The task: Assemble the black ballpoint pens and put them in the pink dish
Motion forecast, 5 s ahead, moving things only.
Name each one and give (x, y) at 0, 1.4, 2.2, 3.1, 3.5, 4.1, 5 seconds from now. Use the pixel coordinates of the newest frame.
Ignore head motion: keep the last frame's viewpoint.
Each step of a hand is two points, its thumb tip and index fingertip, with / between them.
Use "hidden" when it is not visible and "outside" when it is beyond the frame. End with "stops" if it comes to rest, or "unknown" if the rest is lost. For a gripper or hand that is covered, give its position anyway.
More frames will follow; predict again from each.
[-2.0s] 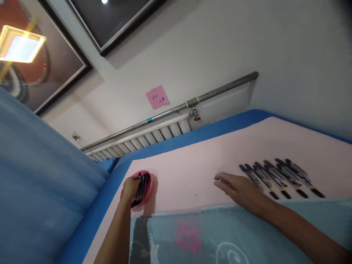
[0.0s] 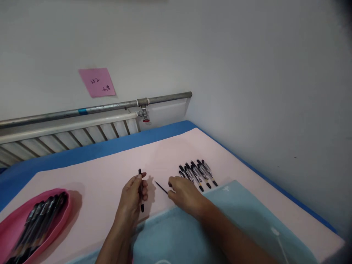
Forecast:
clear pen barrel with black grip: (141, 191) (157, 190) (151, 189) (153, 189) (152, 200) (151, 198) (158, 192)
black ink refill: (164, 191) (177, 165) (157, 176) (158, 176) (158, 176) (157, 178) hidden
left hand: (144, 175)/(146, 174) (161, 183)/(165, 182) (156, 181)/(159, 182) (158, 182)/(161, 184) (160, 183)/(163, 192) (161, 184)/(158, 194) (163, 182)/(165, 195)
right hand: (171, 189)/(170, 189) (176, 165)/(176, 166) (190, 177)/(188, 180) (180, 183)/(177, 184) (166, 183)/(164, 184) (165, 189)/(162, 193) (166, 171)/(163, 171)

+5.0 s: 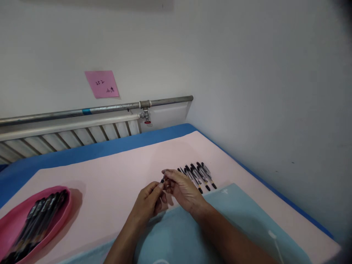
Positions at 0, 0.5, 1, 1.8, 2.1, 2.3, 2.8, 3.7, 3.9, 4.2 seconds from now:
clear pen barrel with black grip: (158, 192) (158, 193) (155, 200) (156, 199) (156, 200) (157, 201) (157, 199) (156, 192) (153, 188) (155, 191)
left hand: (163, 182)/(165, 196) (163, 182)/(164, 196) (161, 181)/(164, 190) (163, 181)/(167, 189) (163, 182)/(167, 191) (163, 182)/(166, 192) (163, 182)/(167, 191) (164, 185)/(167, 190) (158, 181)/(162, 182) (161, 182)/(164, 184)
right hand: (167, 172)/(164, 172) (166, 172)/(165, 173) (163, 175)/(163, 176) (164, 174)/(161, 174) (164, 175)/(161, 174) (164, 176)/(161, 176) (164, 176)/(161, 176) (169, 172)/(166, 174) (184, 166)/(181, 168) (180, 178)/(179, 179)

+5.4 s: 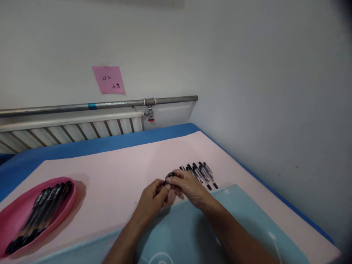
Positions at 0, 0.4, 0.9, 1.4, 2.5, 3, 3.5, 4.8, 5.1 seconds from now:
clear pen barrel with black grip: (160, 189) (145, 180) (30, 197) hidden hidden hidden hidden hidden hidden
clear and black pen cap: (171, 176) (152, 170) (42, 184) hidden hidden hidden hidden hidden hidden
clear pen barrel with black grip: (187, 181) (187, 181) (187, 181) (187, 181) (176, 184) (174, 188) (157, 184) (161, 189) (157, 185)
black ink refill: hidden hidden hidden hidden hidden (174, 184) (169, 175) (174, 172) (163, 171)
left hand: (168, 185)/(170, 190) (149, 177)/(152, 178) (38, 193)/(38, 195) (86, 178)/(84, 175) (164, 188)/(166, 187) (164, 188)/(165, 189) (155, 176)/(158, 175) (165, 183)/(169, 184) (160, 179)/(163, 178)
right hand: (167, 177)/(168, 179) (167, 170)/(165, 169) (168, 175)/(165, 176) (196, 160)/(192, 160) (184, 187)/(179, 186) (180, 190)/(177, 189) (169, 180)/(169, 183) (170, 176)/(168, 178) (195, 160)/(192, 163)

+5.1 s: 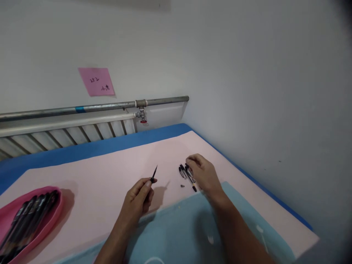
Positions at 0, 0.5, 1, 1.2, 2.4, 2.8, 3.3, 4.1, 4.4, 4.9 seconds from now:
clear pen barrel with black grip: (147, 188) (148, 190) (154, 194) (154, 195) (151, 200) (151, 201) (151, 202) (152, 195) (149, 195) (149, 196)
black ink refill: (155, 173) (154, 177) (161, 186) (162, 187) hidden hidden hidden hidden hidden hidden
small silver pen tip cone: (182, 186) (179, 184) (166, 181) (165, 182) (161, 192) (160, 193) (160, 194) (163, 187) (160, 186) (159, 188)
clear and black pen cap: (181, 172) (181, 172) (181, 172) (181, 172) (181, 172) (181, 172) (181, 172) (181, 172) (180, 170) (175, 181)
left hand: (151, 181)/(155, 180) (152, 182)/(157, 182) (159, 188)/(163, 193) (159, 189)/(163, 194) (158, 193)/(160, 199) (159, 192)/(160, 199) (158, 193)/(161, 201) (157, 193)/(160, 198) stops
right hand: (186, 160)/(184, 164) (182, 184)/(179, 186) (169, 182)/(166, 181) (169, 182)/(165, 182) (162, 186)/(161, 188) (161, 188)/(161, 192) (161, 188)/(165, 196) (165, 178)/(167, 187) (183, 172)/(180, 170) (178, 181)/(176, 181)

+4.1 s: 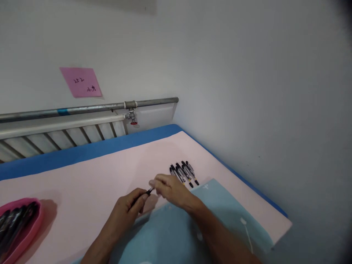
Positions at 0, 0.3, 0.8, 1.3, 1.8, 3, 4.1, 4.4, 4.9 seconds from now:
clear and black pen cap: (173, 172) (171, 171) (166, 182) (153, 178) (146, 185) hidden hidden hidden hidden
black ink refill: hidden hidden hidden hidden hidden hidden (171, 175) (165, 170) (170, 166)
left hand: (147, 195)/(150, 200) (145, 193)/(147, 201) (146, 193)/(148, 200) (145, 192)/(148, 198) (142, 190)/(146, 190) (59, 197)/(58, 192) (145, 179)/(147, 179) (148, 180)/(152, 178) (152, 184)/(156, 186)
right hand: (154, 179)/(157, 188) (174, 172)/(171, 170) (168, 181)/(167, 181) (152, 177)/(153, 175) (149, 179)/(150, 190) (171, 175)/(168, 177) (177, 179)/(172, 177) (167, 172)/(164, 171) (169, 167)/(170, 167)

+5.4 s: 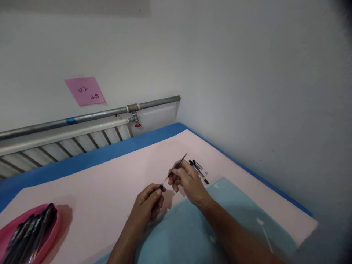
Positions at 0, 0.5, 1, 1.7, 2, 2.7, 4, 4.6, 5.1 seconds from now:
black ink refill: (175, 169) (155, 178) (159, 180) hidden hidden hidden hidden hidden hidden
small silver pen tip cone: hidden (191, 186) (177, 171) (163, 181) (164, 186) (160, 181) stops
left hand: (161, 189)/(166, 191) (153, 184)/(156, 178) (157, 185)/(161, 180) (161, 186)/(166, 185) (162, 188)/(167, 190) (160, 187)/(165, 192) stops
right hand: (173, 170)/(173, 171) (190, 171)/(187, 174) (180, 174)/(174, 174) (165, 180)/(162, 177) (164, 183)/(164, 181) (161, 179)/(162, 181) (162, 180)/(157, 179) (161, 181)/(157, 181) (161, 183)/(158, 182)

